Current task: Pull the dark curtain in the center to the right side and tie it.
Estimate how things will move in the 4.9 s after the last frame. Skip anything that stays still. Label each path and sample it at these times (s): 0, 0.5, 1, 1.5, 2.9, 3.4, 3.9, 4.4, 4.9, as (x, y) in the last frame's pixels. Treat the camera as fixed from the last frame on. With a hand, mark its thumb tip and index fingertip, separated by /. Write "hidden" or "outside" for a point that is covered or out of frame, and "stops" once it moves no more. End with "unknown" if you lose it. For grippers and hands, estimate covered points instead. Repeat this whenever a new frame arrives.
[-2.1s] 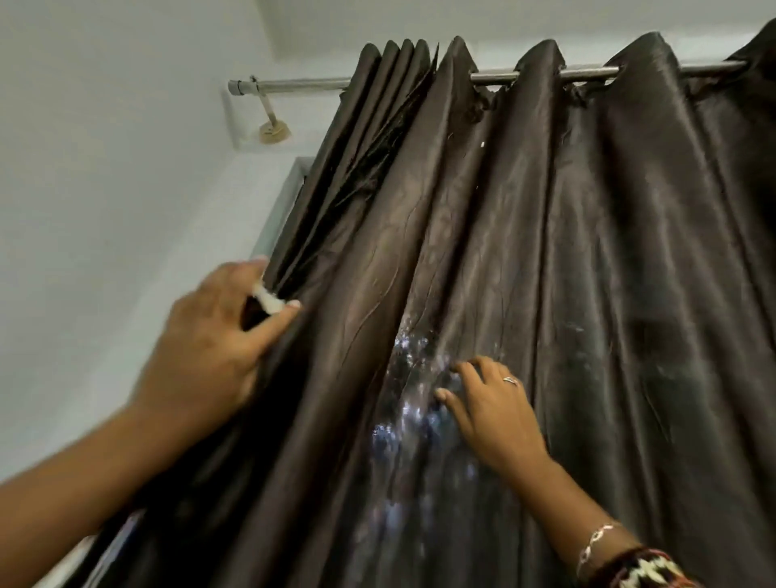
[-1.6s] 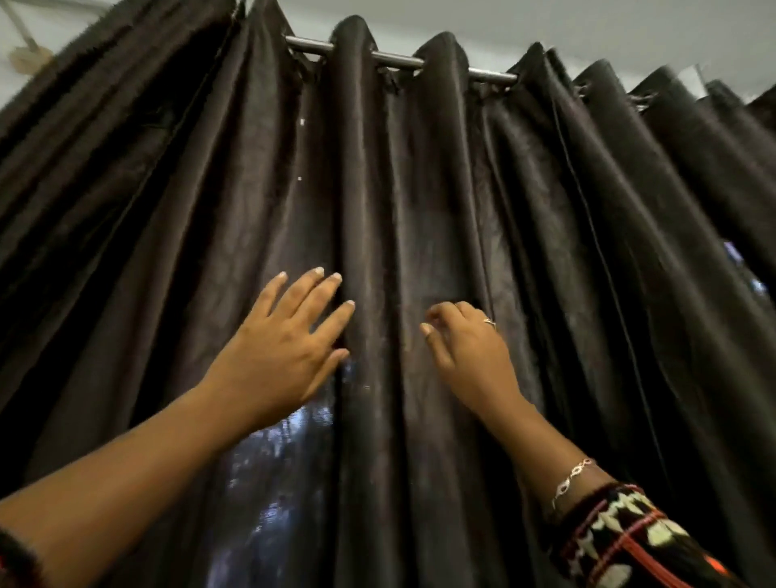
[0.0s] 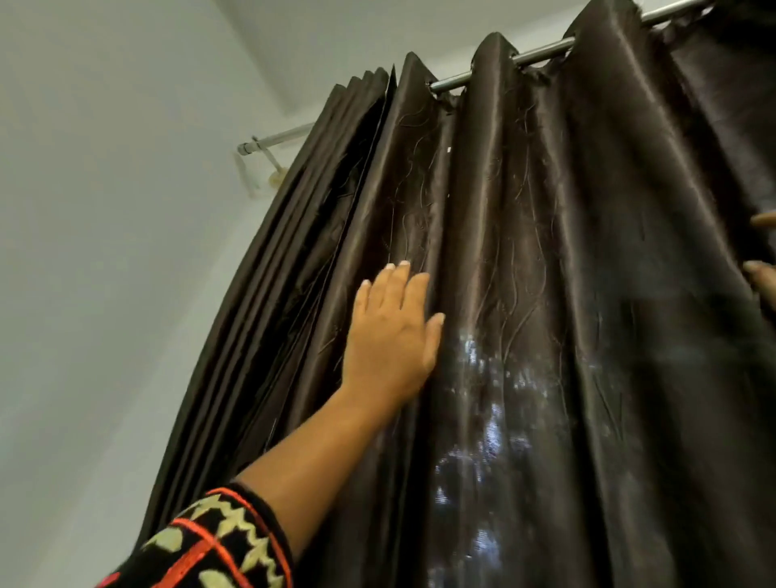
dark brown curtain panel: (533, 315) (485, 311) (460, 305) (456, 302) (475, 289) (486, 312) (527, 305) (638, 300) (698, 350)
left hand: (436, 316)/(417, 284) (342, 324)/(314, 292) (290, 334)/(279, 349) (300, 337)/(313, 344) (337, 354)/(331, 372) (348, 357)/(346, 371) (385, 356)/(385, 368) (662, 326)/(657, 327) (680, 362)/(696, 364)
right hand: (745, 304)/(763, 264) (469, 242)/(496, 220) (418, 291)/(427, 272) (344, 273)/(354, 266) (420, 263)/(420, 255) (585, 203)/(596, 206) (722, 268)/(725, 280) outside outside

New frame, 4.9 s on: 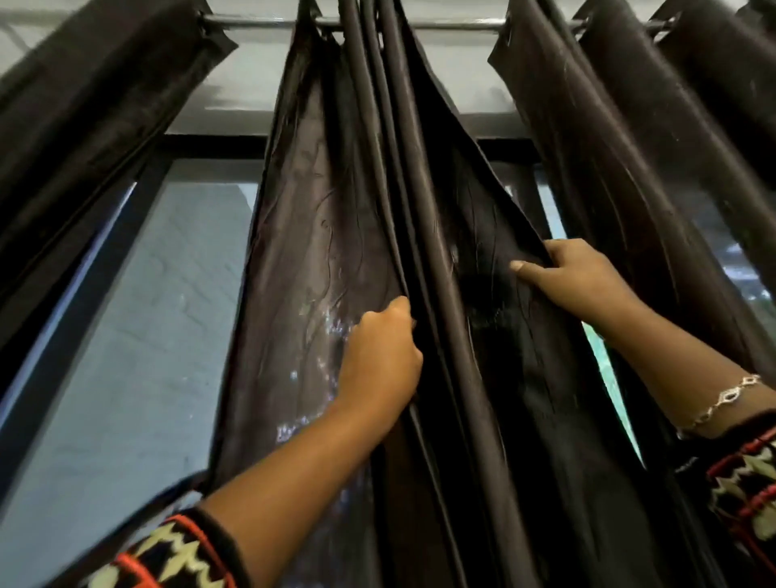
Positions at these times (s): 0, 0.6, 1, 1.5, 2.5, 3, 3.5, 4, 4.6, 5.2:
dark brown curtain panel: (418, 315) (344, 519) (316, 502) (271, 485) (308, 504) (294, 499) (270, 518) (276, 520) (275, 528) (290, 546)
left hand: (387, 324)/(398, 325) (219, 332)/(219, 344) (275, 433)/(266, 373) (314, 576)/(325, 459) outside/(381, 522) outside/(280, 496) outside/(348, 507) outside/(306, 525) outside/(313, 543) outside
right hand: (505, 267)/(513, 271) (458, 417)/(473, 441) (442, 451)/(458, 481) (407, 463)/(413, 499) (380, 454)/(391, 502) (388, 465)/(394, 509) (362, 452)/(360, 517) (363, 475)/(372, 535) (341, 467)/(346, 542) (357, 502)/(369, 560)

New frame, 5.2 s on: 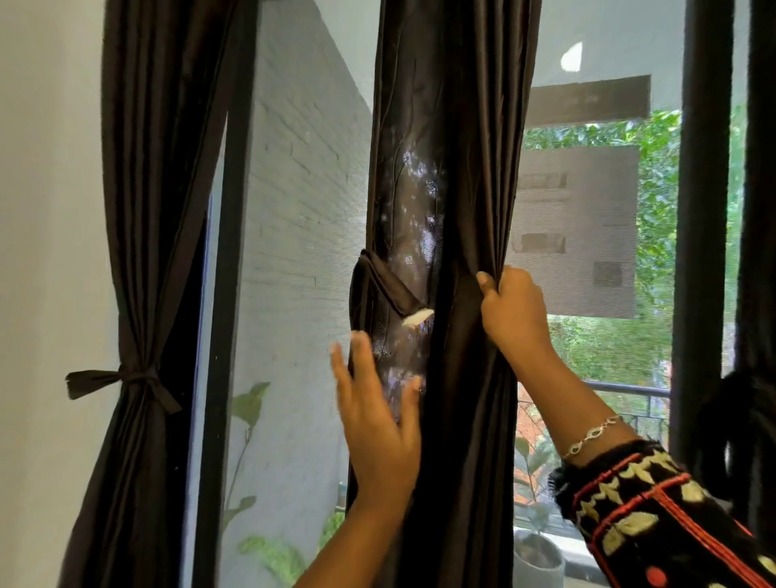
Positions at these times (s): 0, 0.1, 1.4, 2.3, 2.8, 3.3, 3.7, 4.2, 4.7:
dark brown curtain panel: (443, 291) (442, 291) (456, 286) (443, 245) (434, 247) (424, 233) (433, 219) (442, 223) (448, 238)
dark fabric tie strap with white tips: (370, 269) (370, 269) (414, 280) (410, 273) (404, 263) (451, 269) (434, 258) (435, 251) (432, 265)
left hand: (413, 365)/(358, 326) (394, 346)/(336, 320) (436, 269)/(441, 253) (425, 269)/(443, 254) (435, 272)/(427, 265) (427, 281)/(422, 273) (434, 279)/(420, 255) (411, 276)/(397, 236) (484, 244)/(449, 247)
right hand: (485, 271)/(498, 297) (485, 271)/(498, 297) (438, 311)/(460, 263) (458, 295)/(464, 258) (410, 346)/(405, 312) (492, 277)/(472, 275) (435, 279)/(452, 232) (446, 263)/(438, 223) (441, 276)/(426, 258)

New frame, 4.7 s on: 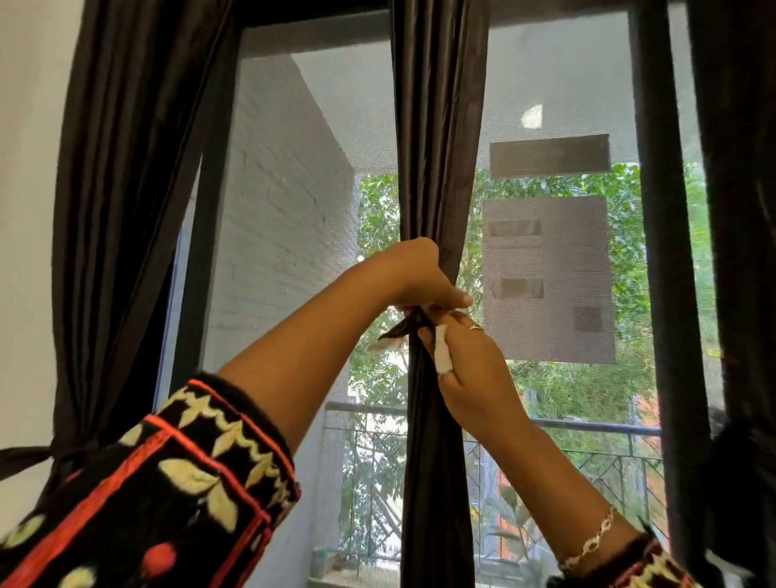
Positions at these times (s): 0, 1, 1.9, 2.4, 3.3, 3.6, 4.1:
dark brown curtain panel: (434, 291) (418, 281) (419, 311) (413, 321) (427, 327) (439, 330) (443, 321)
dark fabric tie strap with white tips: (418, 321) (430, 293) (430, 313) (423, 325) (433, 315) (442, 317) (442, 316)
left hand: (472, 297)/(436, 301) (438, 311)/(420, 274) (409, 338)/(417, 322) (417, 310)/(414, 312) (413, 313)/(419, 302) (400, 309)/(408, 307) (445, 388)/(433, 378)
right hand: (428, 332)/(410, 311) (429, 244)/(437, 268) (430, 251)/(429, 276) (477, 294)/(450, 323) (448, 322)/(447, 335) (478, 321)/(479, 332) (448, 361)/(452, 373)

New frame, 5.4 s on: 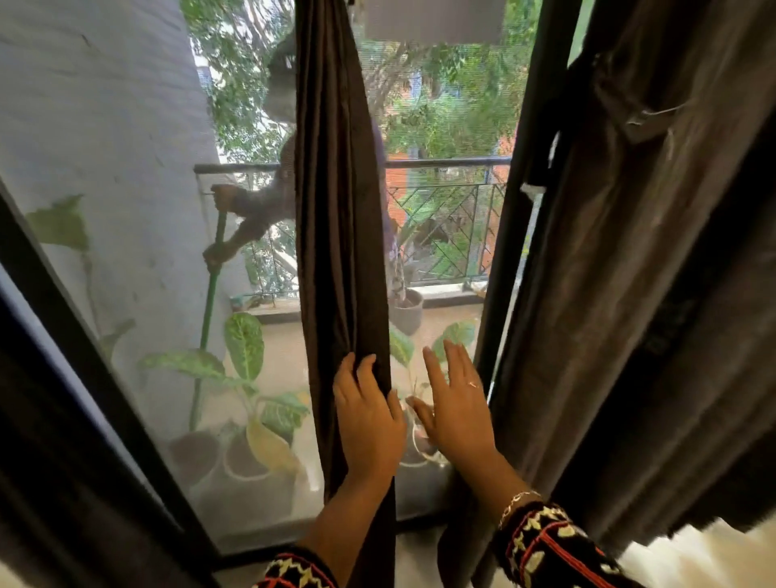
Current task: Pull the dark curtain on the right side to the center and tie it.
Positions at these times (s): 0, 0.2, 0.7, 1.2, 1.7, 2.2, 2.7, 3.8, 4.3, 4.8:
dark brown curtain panel: (346, 255) (346, 278) stops
dark brown curtain panel: (618, 255) (618, 255) (618, 255) (618, 255) (618, 255) outside outside outside outside outside
left hand: (392, 393)/(373, 360) (454, 438)/(436, 397) (610, 540)/(592, 461) (714, 309)/(713, 247) outside outside outside unknown
right hand: (409, 408)/(428, 355) (464, 439)/(474, 392) (623, 524)/(639, 461) (679, 330)/(719, 271) (735, 6)/outside outside outside outside outside outside

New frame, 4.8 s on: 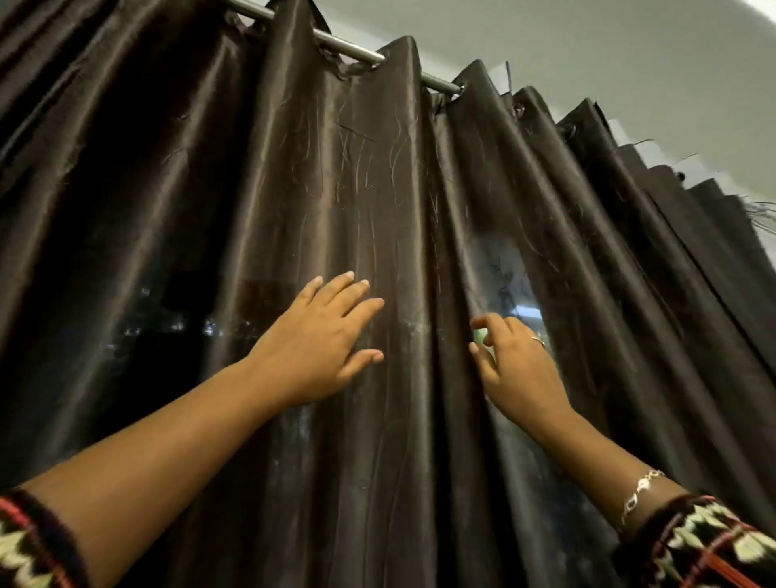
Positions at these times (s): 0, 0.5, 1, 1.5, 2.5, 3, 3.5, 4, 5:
dark brown curtain panel: (303, 303) (303, 303) (292, 292) (301, 295) hidden hidden (290, 324) (290, 324) (304, 301)
left hand: (388, 348)/(386, 282) (493, 319)/(463, 263) (497, 313)/(475, 308) (501, 336)/(504, 300) unknown
right hand: (471, 339)/(472, 321) (543, 307)/(556, 287) (499, 325)/(483, 313) (520, 305)/(527, 281) unknown

